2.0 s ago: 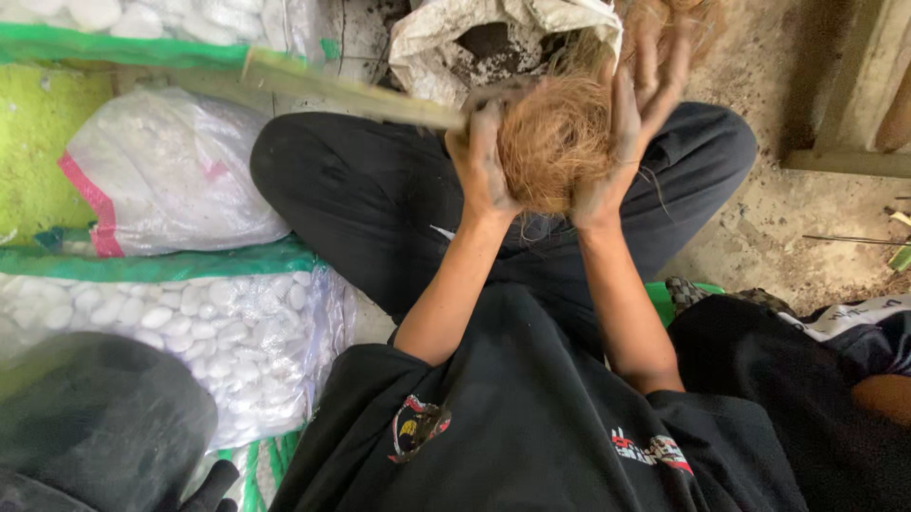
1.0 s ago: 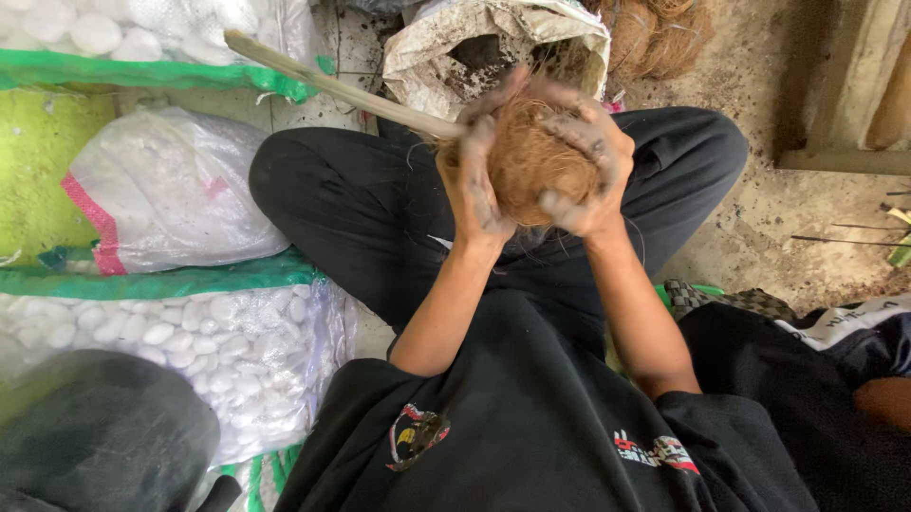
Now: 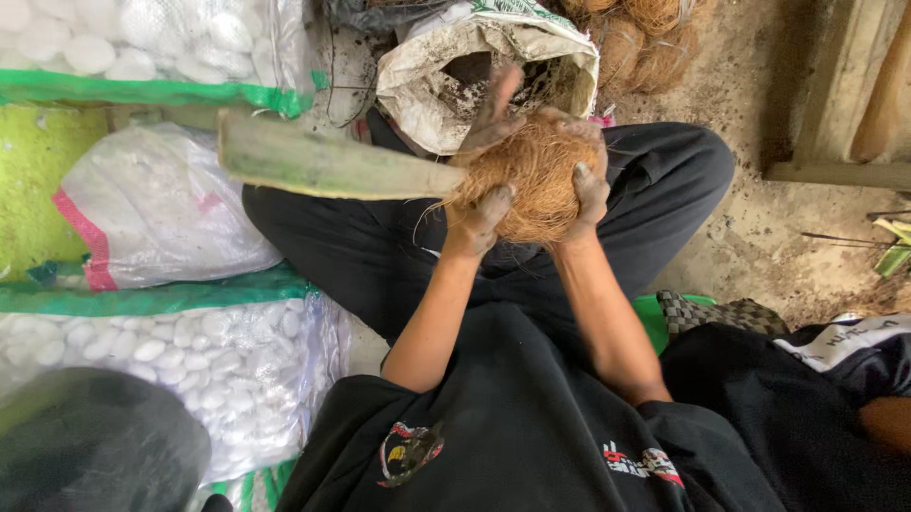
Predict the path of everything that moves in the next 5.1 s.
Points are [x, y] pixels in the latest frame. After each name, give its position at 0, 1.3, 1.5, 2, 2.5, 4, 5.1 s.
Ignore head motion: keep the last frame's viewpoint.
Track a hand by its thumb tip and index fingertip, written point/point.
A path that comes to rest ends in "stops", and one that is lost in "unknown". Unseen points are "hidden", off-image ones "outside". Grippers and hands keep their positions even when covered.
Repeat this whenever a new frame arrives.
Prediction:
coconut fiber ball with a long green leaf: [532, 181] [455, 202] [461, 202] [460, 202] [507, 205] [429, 146] [531, 205]
thin gray string: [342, 88] [342, 88] [355, 91] [317, 64] [433, 48] [651, 97] [541, 136]
left hand: [512, 184]/[519, 123] [426, 205]/[425, 165] [438, 207]/[428, 166] [434, 205]/[411, 137] [489, 195]/[500, 93] [392, 106]/[409, 90] [493, 144]/[522, 118]
right hand: [583, 171]/[566, 134] [440, 101]/[429, 88] [459, 108]/[433, 86] [439, 117]/[435, 109] [579, 129]/[571, 126] [849, 116]/[791, 112] [551, 151]/[551, 147]

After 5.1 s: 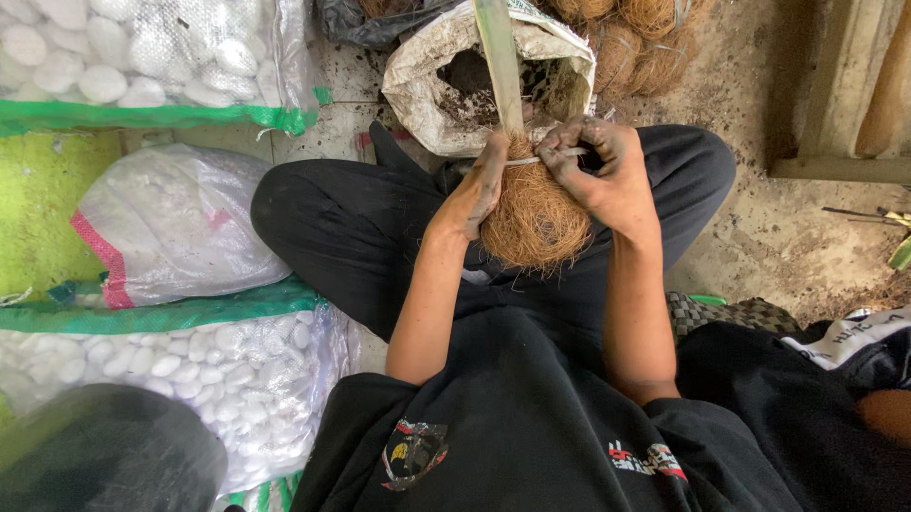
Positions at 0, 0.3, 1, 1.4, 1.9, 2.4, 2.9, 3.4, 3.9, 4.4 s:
coconut fiber ball with a long green leaf: [534, 210] [528, 209] [542, 203] [530, 194] [536, 203] [526, 196] [486, 123] [472, 131] [492, 137] [526, 185]
thin gray string: [534, 159] [534, 154] [544, 143] [543, 131] [556, 135] [552, 121] [456, 46] [442, 59] [499, 99] [564, 145]
left hand: [494, 152]/[522, 124] [498, 142]/[516, 113] [494, 156]/[500, 131] [485, 135]/[529, 138] [502, 134]/[541, 136] [488, 135]/[526, 132] [416, 92]/[456, 48] [408, 83]/[433, 58] [461, 85]/[478, 74] [510, 124]/[520, 101]
right hand: [551, 158]/[551, 154] [565, 154]/[564, 148] [602, 123]/[592, 128] [587, 128]/[584, 129] [598, 105]/[604, 95] [600, 89]/[608, 92] [532, 154]/[537, 130] [515, 195]/[519, 186] [530, 207]/[535, 205] [584, 113]/[587, 122]

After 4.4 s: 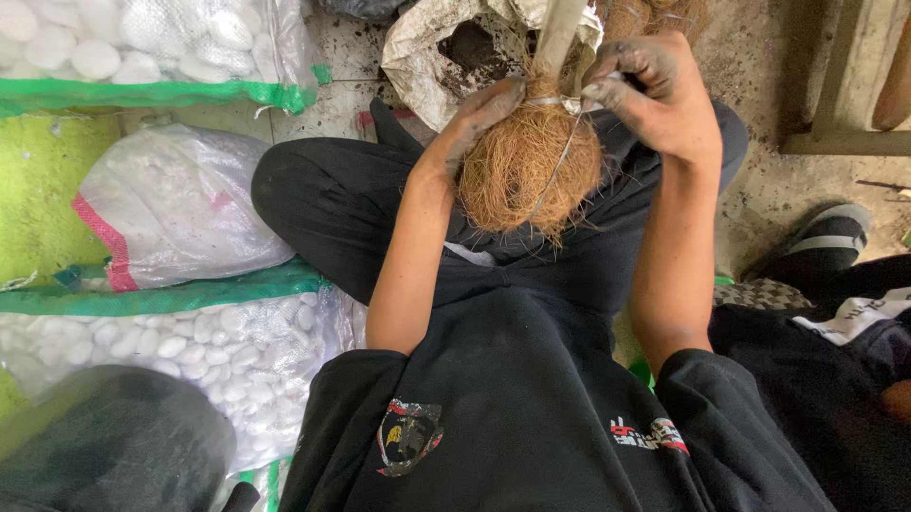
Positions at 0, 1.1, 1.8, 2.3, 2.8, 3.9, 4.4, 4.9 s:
coconut fiber ball with a long green leaf: [530, 165] [495, 93] [505, 144] [513, 151] [523, 157] [531, 174] [515, 184] [514, 206]
thin gray string: [569, 121] [522, 86] [531, 79] [505, 139] [524, 121] [523, 130] [524, 136] [525, 145]
left hand: [513, 101]/[523, 78] [437, 50]/[452, 30] [508, 79]/[505, 88] [463, 142]/[508, 83] [500, 169]/[507, 108] [506, 125]/[531, 114] [495, 132]/[506, 127] [513, 169]/[518, 171]
right hand: [590, 87]/[593, 98] [487, 204]/[499, 196] [516, 141]/[529, 128] [536, 99]/[536, 80] [546, 93]/[549, 89] [550, 100]/[561, 89] [582, 70]/[601, 45] [561, 57]/[559, 29]

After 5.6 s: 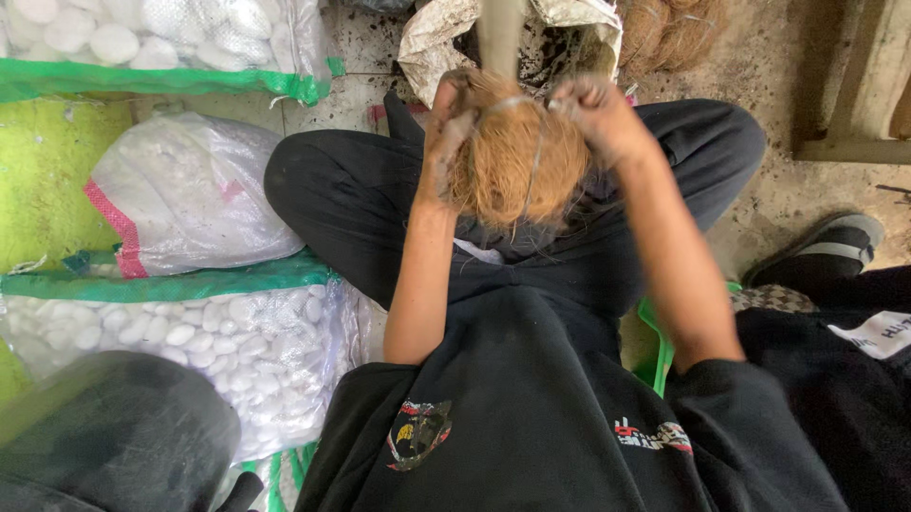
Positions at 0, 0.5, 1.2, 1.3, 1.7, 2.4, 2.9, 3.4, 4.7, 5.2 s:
coconut fiber ball with a long green leaf: [517, 159] [553, 114] [491, 130] [486, 128] [502, 134] [473, 145] [511, 164] [509, 173] [527, 153] [523, 148]
thin gray string: [538, 128] [519, 46] [503, 126] [504, 128] [502, 164] [516, 196] [537, 161] [521, 155] [526, 141] [525, 135]
left hand: [474, 119]/[484, 84] [482, 84]/[488, 69] [432, 129]/[471, 96] [416, 125]/[454, 86] [423, 139]/[498, 96] [436, 143]/[497, 108] [445, 148]/[495, 134] [498, 206]/[503, 141] [527, 167]/[503, 93] [528, 159]/[493, 92]
right hand: [543, 100]/[544, 102] [597, 93]/[597, 97] [559, 146]/[567, 154] [560, 155]/[569, 161] [570, 164]/[578, 173] [540, 187]/[556, 186] [539, 224]/[552, 213] [550, 202]/[563, 194] [556, 166]/[571, 163] [560, 151]/[571, 147]

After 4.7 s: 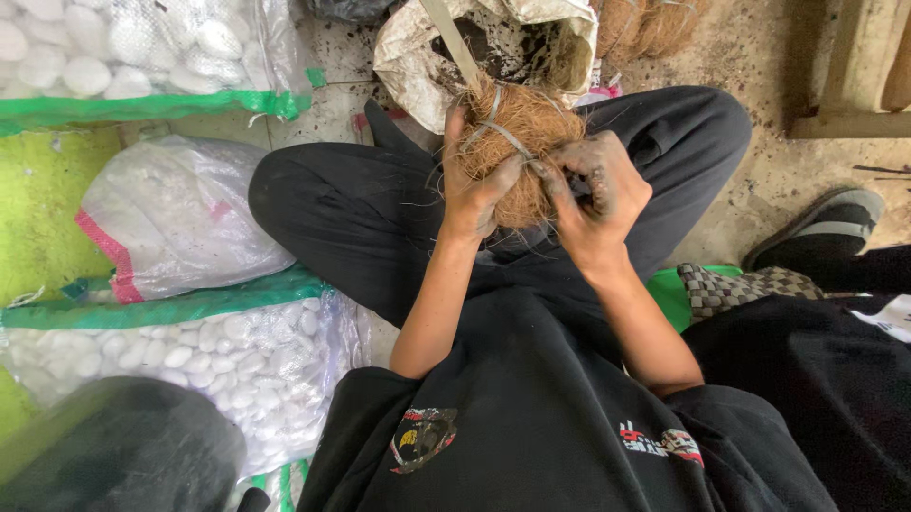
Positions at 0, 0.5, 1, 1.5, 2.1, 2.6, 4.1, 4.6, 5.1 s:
coconut fiber ball with a long green leaf: [512, 152] [509, 148] [501, 144] [502, 137] [499, 133] [495, 125] [511, 164] [520, 166] [587, 100]
thin gray string: [510, 141] [508, 135] [500, 127] [504, 123] [504, 123] [502, 114] [524, 145] [518, 120] [568, 79]
left hand: [514, 166]/[485, 93] [514, 158]/[474, 93] [507, 151]/[467, 98] [512, 146]/[464, 92] [508, 143]/[467, 85] [507, 136]/[466, 79] [516, 153]/[492, 97] [519, 164]/[498, 93] [570, 113]/[551, 38]
right hand: [542, 164]/[556, 160] [545, 149]/[556, 144] [539, 153]/[544, 136] [537, 143]/[543, 128] [536, 136]/[530, 132] [545, 142]/[549, 119] [520, 113]/[530, 109] [524, 127]/[530, 112] [605, 132]/[627, 79]

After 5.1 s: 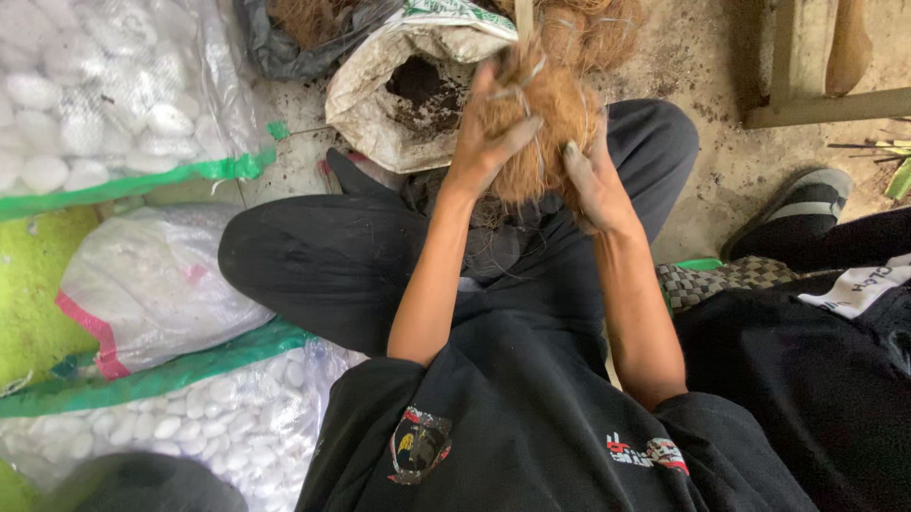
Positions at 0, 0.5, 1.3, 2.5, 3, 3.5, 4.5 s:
coconut fiber ball with a long green leaf: [538, 125] outside outside outside stops
thin gray string: [524, 100] outside hidden hidden hidden hidden hidden
narrow green leaf cutting: hidden hidden hidden hidden outside outside [433, 7]
left hand: [530, 133]/[503, 62] outside [540, 10]/outside [471, 30]/[464, 5] outside outside [459, 52]/[459, 37]
right hand: [567, 147]/[582, 92] [563, 46]/[619, 17] [528, 40]/outside [488, 66]/[494, 37] [483, 22]/outside [469, 70]/[476, 43] [481, 86]/[480, 70]

